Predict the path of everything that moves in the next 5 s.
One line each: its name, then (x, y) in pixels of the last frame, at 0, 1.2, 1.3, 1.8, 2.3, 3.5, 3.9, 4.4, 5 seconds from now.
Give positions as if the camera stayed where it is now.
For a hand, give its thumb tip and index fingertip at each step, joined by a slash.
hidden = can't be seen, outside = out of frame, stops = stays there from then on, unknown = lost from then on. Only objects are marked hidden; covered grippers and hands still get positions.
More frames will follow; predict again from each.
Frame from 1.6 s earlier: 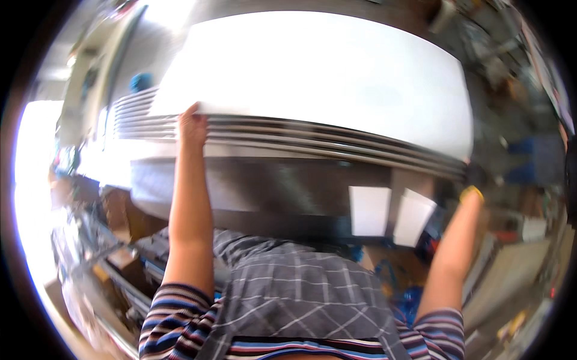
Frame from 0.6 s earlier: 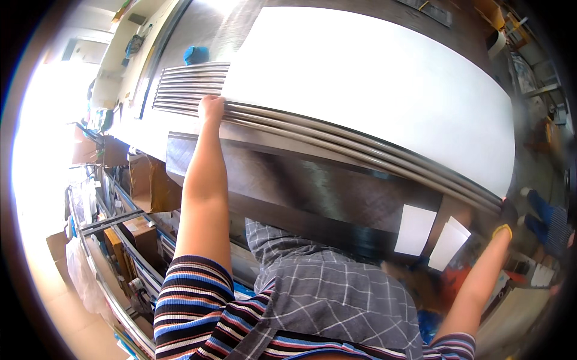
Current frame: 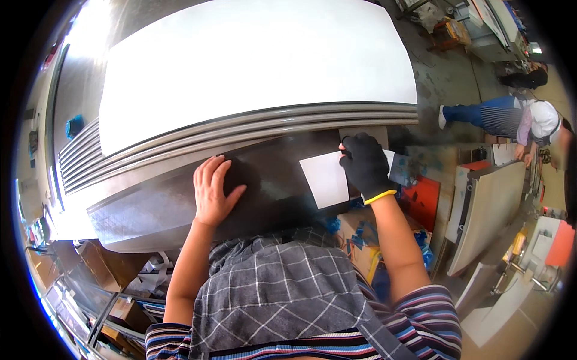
long sheet, black on one side and white on the other: (225, 193) (225, 193) (225, 193) (225, 193) (225, 193) (211, 212) (202, 212) (196, 214) (208, 227)
small white backing paper: (325, 179) (302, 226) (326, 217) (369, 174) (373, 176) stops
left hand: (234, 184)/(224, 164) (232, 199)/(223, 174) (232, 200)/(223, 175) (244, 198)/(236, 169) (243, 199)/(236, 171) (162, 203)/(163, 201) (158, 219)/(157, 216) (175, 214)/(172, 213) (159, 236)/(155, 234)
right hand: (344, 152)/(347, 148) (320, 229)/(320, 226) (363, 227)/(362, 223) (367, 154)/(369, 147) (343, 145)/(334, 150) (303, 158)/(296, 163) (304, 164)/(300, 166) (181, 199)/(177, 193) (175, 189)/(162, 178)

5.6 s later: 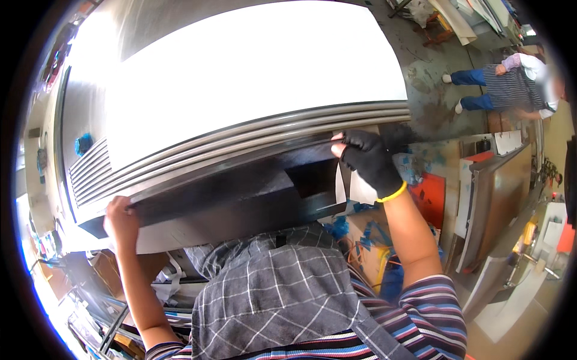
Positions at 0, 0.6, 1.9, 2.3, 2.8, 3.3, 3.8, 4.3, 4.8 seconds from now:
long sheet, black on one side and white on the other: (225, 202) (229, 56) (245, 81) (245, 80) (199, 90) (216, 85) (232, 84) stops
left hand: (125, 211)/(124, 204) (158, 108)/(154, 102) (141, 155)/(143, 149) (149, 150)/(147, 145) (103, 171)/(105, 168) (111, 175)/(111, 179) (112, 178)/(107, 184) (197, 202)/(179, 182) (270, 194)/(263, 167)
right hand: (337, 147)/(333, 140) (398, 76)/(393, 66) (398, 96)/(401, 101) (401, 97)/(404, 102) (407, 98)/(407, 103) (414, 97)/(414, 100) (414, 103)/(416, 102) (325, 165)/(328, 157) (316, 167)/(319, 159)

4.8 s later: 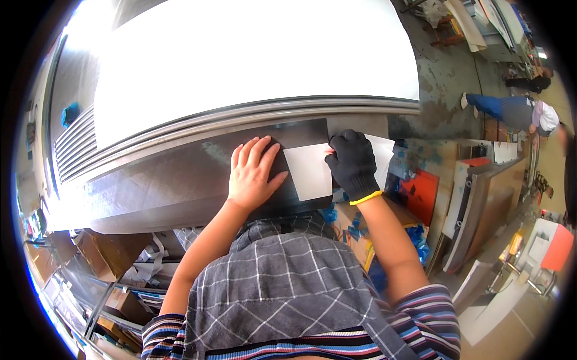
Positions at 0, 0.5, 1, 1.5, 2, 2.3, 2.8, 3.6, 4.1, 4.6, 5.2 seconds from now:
long sheet, black on one side and white on the other: (209, 180) (209, 180) (209, 180) (209, 180) (209, 180) (207, 182) (207, 181) (203, 186) (202, 191) (211, 206) (211, 198)
small white backing paper: (309, 171) (309, 171) (308, 173) (376, 162) stops
left hand: (279, 175)/(276, 146) (282, 174)/(278, 145) (274, 170)/(275, 145) (267, 169)/(274, 148) (268, 173)/(274, 151) (268, 175)/(269, 146) (266, 169)/(277, 131) (264, 155)/(263, 150) (188, 183)/(187, 178) (122, 214)/(126, 209) (126, 194)/(126, 194)
right hand: (329, 153)/(334, 145) (331, 146)/(334, 142) (317, 160)/(328, 143) (387, 156)/(400, 141) (328, 149)/(332, 142) (326, 152)/(336, 137) (319, 162)/(332, 135) (319, 157)/(329, 134) (314, 131)/(298, 147) (321, 136)/(305, 143) (254, 147)/(252, 147)

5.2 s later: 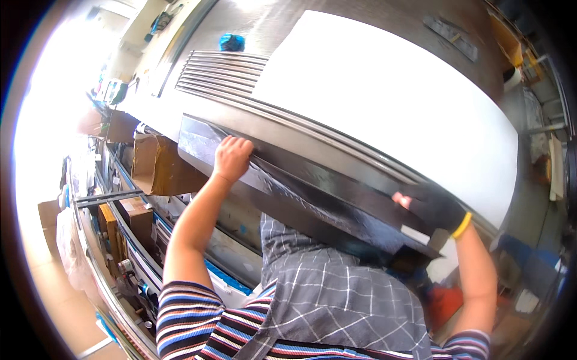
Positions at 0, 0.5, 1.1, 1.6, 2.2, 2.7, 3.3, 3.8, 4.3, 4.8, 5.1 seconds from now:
long sheet, black on one side and white on the other: (288, 200) (259, 195) (314, 206) (335, 212) (449, 125) (432, 139) (433, 142) (399, 116) (395, 116) stops
left hand: (246, 150)/(247, 150) (239, 170)/(238, 168) (225, 148)/(228, 144) (204, 128)/(209, 122) (329, 91)/(325, 90) (329, 124)/(323, 114) (330, 129)/(322, 116) (253, 91)/(251, 92) (247, 97)/(243, 98) (243, 95)/(239, 97) (243, 100)/(238, 103)
right hand: (400, 204)/(395, 202) (277, 174)/(265, 158) (448, 228)/(442, 213) (458, 252)/(459, 248) (510, 229)/(510, 228) (494, 232)/(492, 234) (494, 234)/(492, 237) (493, 236)/(493, 234) (496, 241)/(497, 240) (495, 237)/(493, 240) (493, 237)/(492, 241)

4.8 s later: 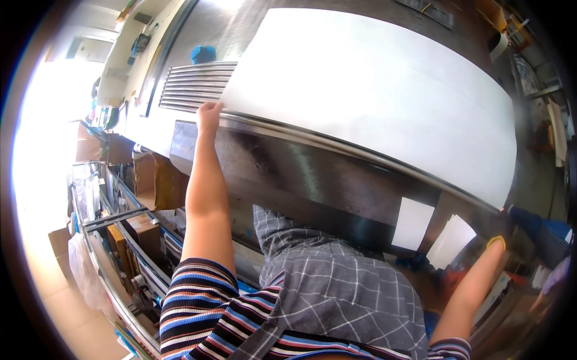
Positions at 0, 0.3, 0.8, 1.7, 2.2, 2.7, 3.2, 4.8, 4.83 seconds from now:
long sheet, black on one side and white on the other: (370, 102) (368, 101) (388, 110) stops
long sheet, black on one side and white on the other: (293, 180) (293, 180) (293, 180) (293, 180) (293, 180) (293, 180) (305, 192) (364, 134) (380, 120)
small white backing paper: (412, 224) (412, 224) (412, 224) (412, 224) (410, 223) (403, 222) (443, 240) stops
left hand: (222, 103)/(219, 106) (223, 108)/(219, 111) (238, 112)/(229, 110) (331, 202)/(339, 178) (332, 201)/(339, 177) unknown
right hand: (501, 209)/(500, 213) (499, 209)/(499, 214) (497, 214)/(501, 210) (427, 214)/(433, 209) (428, 213)/(433, 208) (411, 222)/(416, 222) (462, 242)/(465, 241) (536, 214)/(539, 201) (545, 215)/(548, 204)

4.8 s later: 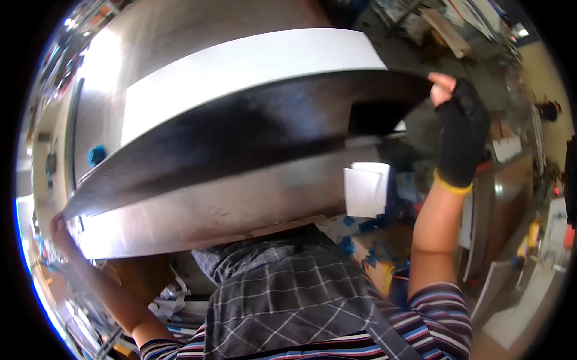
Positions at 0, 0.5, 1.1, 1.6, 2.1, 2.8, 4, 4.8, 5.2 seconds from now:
long sheet, black on one side and white on the other: (239, 130) (273, 107) (256, 117) (238, 116) (237, 119) (242, 117) (251, 121) stops
stack of small white papers: (367, 189) (367, 189) (367, 189) (367, 189) (367, 189) (367, 189) (367, 189) (349, 199) (281, 240)
left hand: (66, 220)/(66, 213) (146, 168)/(145, 167) (140, 184)/(140, 180) (129, 189)/(128, 192) (128, 197)/(130, 199) (132, 195)/(134, 198) (134, 204)/(134, 207) (243, 214)/(237, 201) (270, 256)/(271, 254)
right hand: (437, 96)/(432, 84) (410, 122)/(407, 124) (403, 131)/(405, 136) (410, 135)/(411, 134) (415, 132)/(416, 132) (417, 132)/(417, 132) (405, 129)/(414, 123) (354, 196)/(373, 181) (306, 224)/(309, 210)

